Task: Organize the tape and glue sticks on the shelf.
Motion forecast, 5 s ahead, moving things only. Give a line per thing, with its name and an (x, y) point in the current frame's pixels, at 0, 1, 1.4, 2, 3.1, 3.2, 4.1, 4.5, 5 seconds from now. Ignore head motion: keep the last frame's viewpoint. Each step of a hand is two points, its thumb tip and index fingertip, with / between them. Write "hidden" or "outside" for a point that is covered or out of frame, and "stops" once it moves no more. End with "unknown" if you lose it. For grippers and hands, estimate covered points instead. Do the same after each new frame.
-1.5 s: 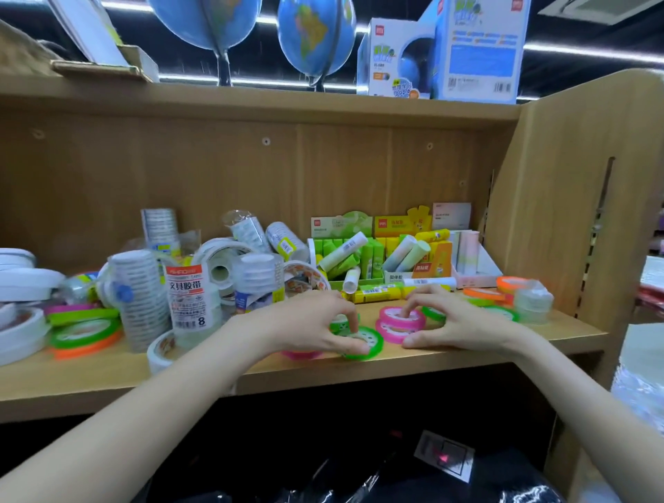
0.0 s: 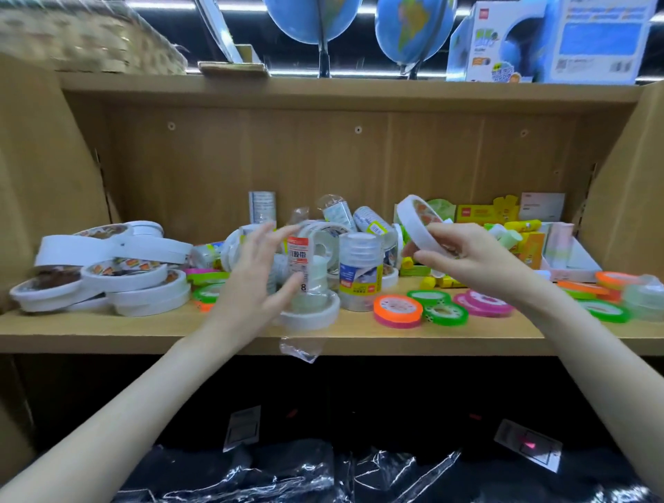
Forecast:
white tape roll: (420, 225) (357, 256) (369, 240) (208, 152) (132, 217) stops
white tape roll: (309, 313) (337, 277) (344, 263) (194, 179) (129, 232) stops
clear tape pack with red and white label: (306, 272) (262, 285) (282, 279) (272, 284) (272, 284) (272, 284) (303, 271) (303, 266) (290, 265)
tall wide stack of clear tape: (259, 278) (259, 278) (259, 278) (259, 278) (259, 278) (259, 278) (272, 267) (265, 267) (271, 278)
left hand: (308, 270)/(304, 223) (281, 290)/(272, 230) (299, 284)/(295, 231) (153, 269)/(159, 254) (151, 298)/(164, 285) (153, 295)/(166, 278) (277, 298)/(267, 246) (265, 295)/(245, 232) (214, 269)/(182, 222)
right hand: (409, 253)/(412, 259) (368, 283)/(359, 276) (372, 271)/(365, 261) (222, 185)/(209, 170) (232, 274)/(216, 277) (232, 273)/(213, 267) (303, 248)/(279, 222) (320, 259)/(294, 228) (293, 294)/(296, 263)

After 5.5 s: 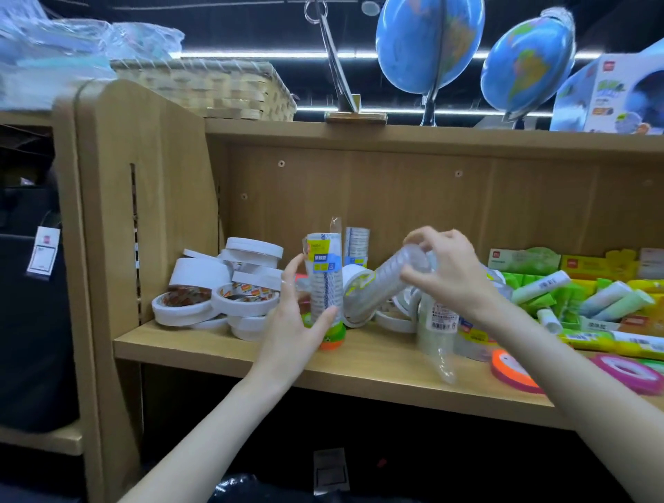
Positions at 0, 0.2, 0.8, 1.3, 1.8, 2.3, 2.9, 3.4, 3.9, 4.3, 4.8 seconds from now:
white tape roll: (254, 247) (254, 247) (254, 247) (254, 247) (254, 247) (254, 247) (250, 244) (239, 234) (235, 237) stops
white tape roll: (249, 259) (249, 259) (249, 259) (249, 259) hidden hidden (249, 255) (240, 244) stops
pair of white tape rolls: (356, 287) (356, 287) (356, 287) (355, 293) (346, 290) (313, 238) (274, 229) (288, 208) (237, 216) (238, 222) (238, 222)
tall wide stack of clear tape: (386, 282) (429, 304) (457, 310) (479, 301) stops
slim stack of clear tape with yellow and blue label: (325, 278) (340, 286) (401, 302) (387, 314) stops
left hand: (335, 308)/(306, 252) (354, 317)/(328, 259) (395, 326)/(382, 288) (345, 301)/(332, 263) (283, 301)/(278, 283) (278, 281)/(272, 280) (245, 264)/(254, 251) (231, 242)/(238, 231) (214, 237)/(220, 224) (236, 237)/(236, 219) (270, 278)/(285, 275)
right hand: (402, 264)/(402, 243) (416, 253)/(410, 238) (430, 257)/(452, 250) (410, 269)/(419, 241) (344, 267)/(339, 262) (326, 237)/(333, 239) (287, 251)/(287, 243) (294, 230)/(298, 221) (244, 233)/(243, 207) (278, 236)/(270, 212) (293, 287)/(289, 277)

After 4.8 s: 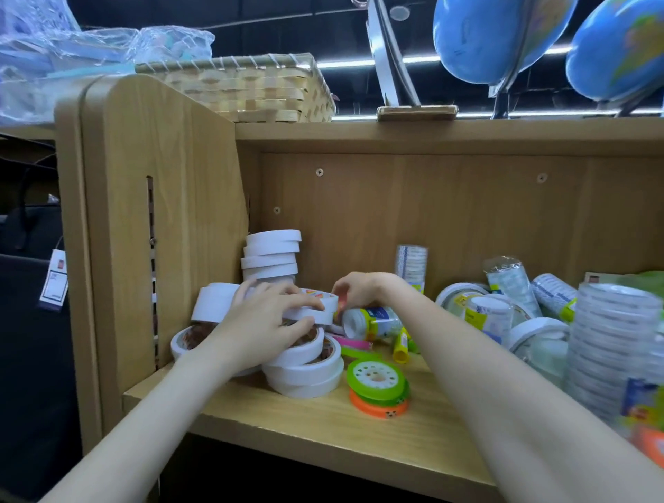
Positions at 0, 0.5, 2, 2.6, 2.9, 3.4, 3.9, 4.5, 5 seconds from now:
short pack of small clear tape: (370, 323) (370, 323) (372, 329) (396, 303) (392, 326) stops
bright pink tape roll: (341, 301) (375, 261) (425, 415) stops
yellow-green tape roll: hidden (357, 258) (424, 377) stops
bunch of yellow glue sticks: (432, 323) (432, 323) (432, 323) (432, 323) (432, 323) (419, 323) (407, 324) (462, 283) (449, 303)
left hand: (314, 317)/(329, 308) (314, 306)/(326, 303) (338, 329)/(343, 320) (317, 312)/(322, 299) (313, 310)/(322, 298) (310, 310)/(320, 298) (310, 311)/(321, 299) (414, 330)/(422, 308) (424, 343)/(420, 324)
right hand: (334, 318)/(328, 303) (351, 252)/(356, 232) (379, 340)/(356, 300) (384, 298)/(390, 271) (380, 319)/(384, 291) (390, 349)/(413, 329) (408, 336)/(411, 318) (463, 281)/(457, 270) (461, 295)/(446, 287)

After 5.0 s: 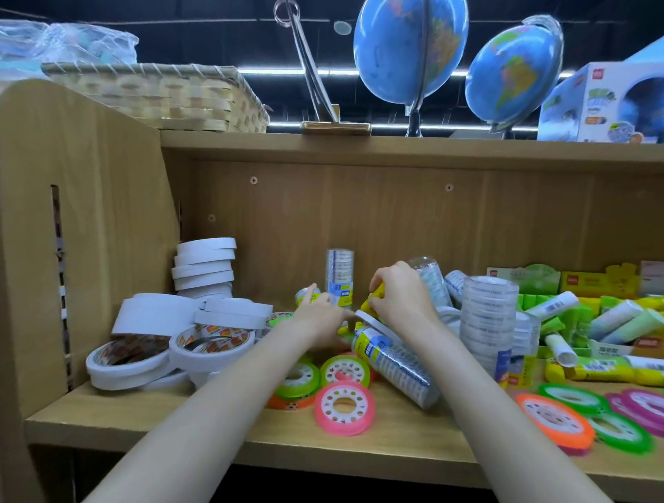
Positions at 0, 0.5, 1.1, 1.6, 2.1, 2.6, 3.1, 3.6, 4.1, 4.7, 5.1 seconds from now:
bunch of yellow glue sticks: (373, 301) (373, 299) (373, 266) (562, 224) outside outside outside stops
green glue stick: hidden (341, 339) (332, 311) (395, 249) outside outside outside outside outside stops
yellow glue stick: hidden hidden (313, 293) (360, 237) (657, 333) (635, 317) (653, 315) hidden hidden hidden hidden
left hand: (354, 339)/(352, 322) (346, 343)/(344, 323) (327, 306)/(325, 297) (361, 254)/(355, 243) (662, 359)/outside (636, 340)/(641, 328) outside/(663, 319) outside outside outside outside
right hand: (382, 292)/(370, 286) (382, 293)/(370, 288) (384, 259)/(376, 251) (556, 222)/(546, 211) outside outside outside outside outside outside outside

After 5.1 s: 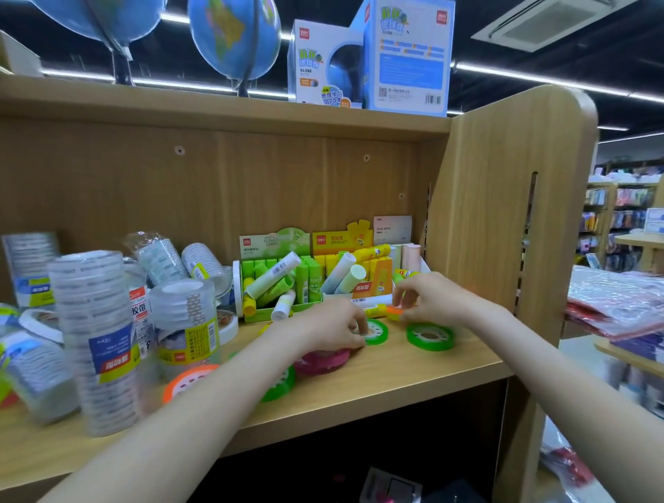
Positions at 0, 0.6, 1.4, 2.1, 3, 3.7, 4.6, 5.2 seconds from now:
pair of magenta tape rolls: (323, 360) (323, 360) (323, 360) (323, 360) (308, 299) (214, 396) outside outside
green tape roll: (430, 336) (430, 336) (387, 350) (321, 322) (298, 300) (212, 401) outside outside
orange and lime tape rolls: (403, 313) (422, 326) (377, 339) (305, 315) (279, 296) (182, 406) outside outside
stack of orange tape rolls: (451, 301) (451, 300) (445, 305) (450, 290) (333, 324) (261, 358) outside outside
green tape roll: (373, 332) (361, 326) (352, 330) (341, 335) (316, 340) (244, 380) outside outside
small stack of translucent tape rolls: hidden (462, 325) (408, 313) stops
left hand: (368, 337)/(369, 328) (363, 326)/(363, 313) (397, 360)/(390, 327) (326, 336)/(333, 302) (310, 325)/(305, 287) (207, 426)/(226, 356) outside outside
right hand: (395, 320)/(393, 309) (431, 313)/(423, 297) (440, 307)/(435, 289) (429, 299)/(430, 277) (324, 342)/(318, 306) (255, 390)/(248, 335) outside outside

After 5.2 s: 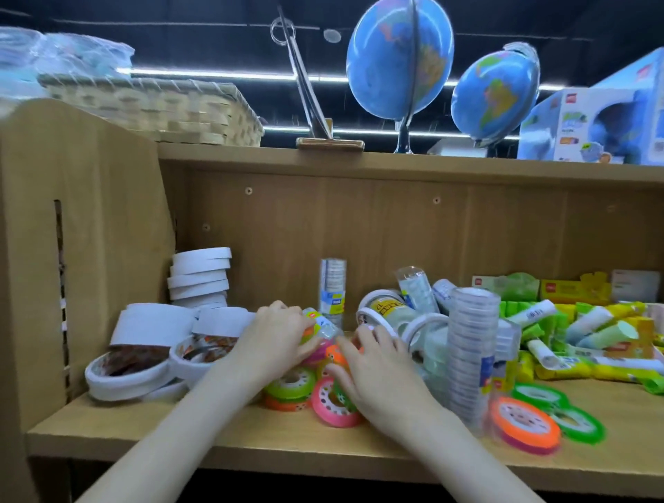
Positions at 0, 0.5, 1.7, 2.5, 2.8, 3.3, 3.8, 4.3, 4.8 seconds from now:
green glue stick: (291, 328) (291, 328) (307, 274) (610, 326) (600, 310) (533, 294) hidden hidden hidden
white glue stick: (530, 315) (530, 315) (530, 315) (530, 315) (530, 315) (530, 315) (530, 315) (527, 377) (534, 363)
stack of orange tape rolls: (339, 357) (355, 369) (355, 369) (355, 369) (355, 369) (355, 369) (355, 369) hidden hidden
green tape roll: (363, 411) (349, 402) (349, 402) hidden hidden hidden hidden hidden hidden
left hand: (327, 333)/(316, 326) (279, 313)/(294, 290) (253, 311)/(254, 315) (519, 333)/(494, 290) (519, 334)/(517, 295) (510, 332)/(519, 299) (511, 333)/(500, 290) (495, 344)/(493, 285) (496, 343)/(492, 288)
right hand: (331, 365)/(344, 370) (326, 304)/(315, 311) (303, 271)/(305, 259) (592, 333)/(596, 327) (617, 307)/(612, 296) (535, 290)/(544, 287) (532, 308)/(522, 299) (538, 352)/(528, 327) (575, 364)/(574, 360)

